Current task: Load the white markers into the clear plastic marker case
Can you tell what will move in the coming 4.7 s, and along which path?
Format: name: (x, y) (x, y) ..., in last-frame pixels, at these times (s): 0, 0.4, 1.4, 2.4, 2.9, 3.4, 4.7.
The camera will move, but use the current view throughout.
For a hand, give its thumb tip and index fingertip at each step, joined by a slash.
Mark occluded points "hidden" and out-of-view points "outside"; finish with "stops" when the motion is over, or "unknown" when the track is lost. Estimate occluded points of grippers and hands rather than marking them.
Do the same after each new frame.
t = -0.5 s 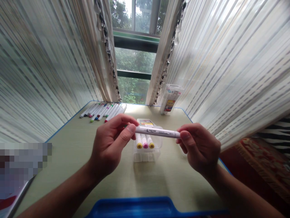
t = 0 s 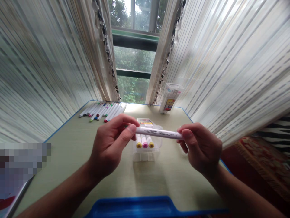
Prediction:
white marker with green ends: (157, 133) (157, 143) (154, 130) (157, 132) (155, 134) (155, 135) (151, 156)
left hand: (134, 127)/(140, 130) (134, 125)/(140, 129) (130, 121)/(135, 124) (135, 125)/(139, 129) (135, 127)/(140, 133) (134, 127)/(140, 132) (140, 133)/(144, 141)
right hand: (180, 132)/(177, 135) (180, 132)/(176, 136) (180, 136)/(176, 144) (185, 134)/(179, 145) (181, 135)/(178, 146) (183, 136)/(177, 148) (172, 138)/(173, 150)

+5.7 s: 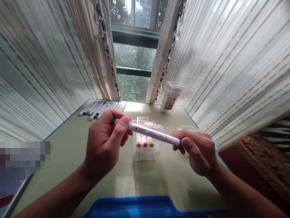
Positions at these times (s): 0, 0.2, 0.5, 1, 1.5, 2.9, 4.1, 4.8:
white marker with green ends: (148, 132) (148, 131) (151, 130) (153, 132) stops
left hand: (128, 118)/(129, 125) (130, 116)/(128, 124) (129, 116)/(132, 125) (133, 126)/(137, 127) (133, 126)/(138, 129) (136, 131)/(139, 132) (135, 126)/(139, 129) (133, 124)/(140, 131)
right hand: (182, 139)/(175, 151) (177, 140)/(175, 151) (181, 136)/(178, 151) (185, 134)/(180, 151) (182, 134)/(176, 139) (183, 133)/(178, 146) (185, 134)/(179, 152) (182, 134)/(177, 148)

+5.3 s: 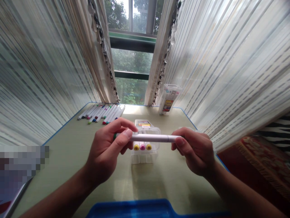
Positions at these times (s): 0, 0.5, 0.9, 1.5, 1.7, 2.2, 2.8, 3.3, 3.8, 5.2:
white marker with green ends: (150, 138) (150, 137) (150, 137) (150, 138) (150, 139) (150, 139) (151, 140) (151, 140) (152, 142) (149, 198)
left hand: (130, 130)/(137, 135) (131, 130)/(137, 134) (131, 130)/(136, 134) (131, 131)/(136, 136) (131, 133)/(136, 136) (131, 133)/(137, 136) (132, 131)/(137, 137) (134, 132)/(137, 140) (136, 133)/(141, 143) (139, 141)/(140, 147)
right hand: (176, 138)/(173, 147) (175, 141)/(173, 144) (173, 143)/(171, 143) (171, 146)/(170, 141) (172, 148)/(167, 140) (172, 148)/(169, 142) (173, 146)/(171, 143) (173, 147)/(170, 143) (174, 148)/(172, 145) (165, 145)/(169, 154)

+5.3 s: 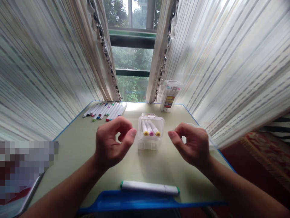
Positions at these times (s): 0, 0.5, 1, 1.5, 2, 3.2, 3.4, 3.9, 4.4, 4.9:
white marker with green ends: (150, 188) (150, 188) (146, 182) (158, 138) (158, 134) (155, 125) (155, 125) (154, 123) (153, 121) (152, 120)
left hand: (134, 130)/(132, 137) (131, 135)/(126, 150) (142, 150)/(138, 162) (140, 138)/(143, 147) (141, 136)/(144, 139) (131, 122)/(135, 125) (131, 125)/(135, 126) (131, 122)/(134, 125) (133, 123)/(133, 123) (132, 122)/(134, 123)
right hand: (168, 133)/(176, 144) (162, 169)/(168, 166) (167, 188)/(171, 187) (173, 138)/(176, 146) (171, 138)/(171, 136) (179, 127)/(177, 124) (179, 123)/(178, 122) (172, 126)/(174, 121) (177, 119)/(174, 118) (174, 119)/(170, 117)

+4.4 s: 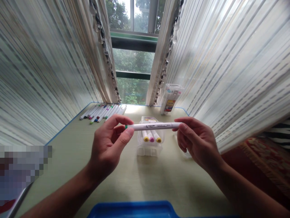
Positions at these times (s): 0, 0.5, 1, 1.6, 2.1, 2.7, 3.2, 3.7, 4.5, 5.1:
white marker with green ends: (155, 126) (154, 126) (160, 135) (156, 132) (158, 126) (156, 127) (140, 127) (139, 128) (155, 130) (160, 130)
left hand: (133, 127)/(133, 127) (133, 126)/(134, 127) (155, 158)/(157, 144) (149, 144)/(150, 131) (144, 131)/(138, 128) (143, 133)/(140, 128) (121, 119)/(124, 117) (122, 120)/(126, 118) (131, 121)/(132, 120) (147, 143)/(143, 132)
right hand: (180, 124)/(176, 123) (176, 124)/(172, 121) (173, 125)/(169, 123) (174, 125)/(170, 125) (183, 120)/(180, 132) (183, 121)/(178, 133) (189, 130)/(175, 135) (186, 133)/(173, 139) (186, 135)/(176, 151) (179, 122)/(173, 135)

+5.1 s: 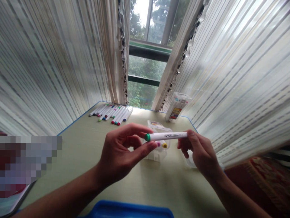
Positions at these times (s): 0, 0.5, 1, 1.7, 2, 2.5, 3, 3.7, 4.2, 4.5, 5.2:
white marker with green ends: (169, 136) (167, 133) (162, 133) (164, 131) (167, 135) (182, 144) (173, 138) (160, 129) (162, 137) (157, 139) (155, 138)
left hand: (157, 146)/(154, 136) (153, 136)/(150, 131) (142, 123)/(143, 120) (142, 124)/(143, 123) (143, 126)/(145, 127) (142, 129)/(144, 133) (144, 135)/(148, 139) (145, 134)/(146, 138) (146, 135)/(147, 140) (145, 135)/(148, 139) (147, 139)/(150, 143)

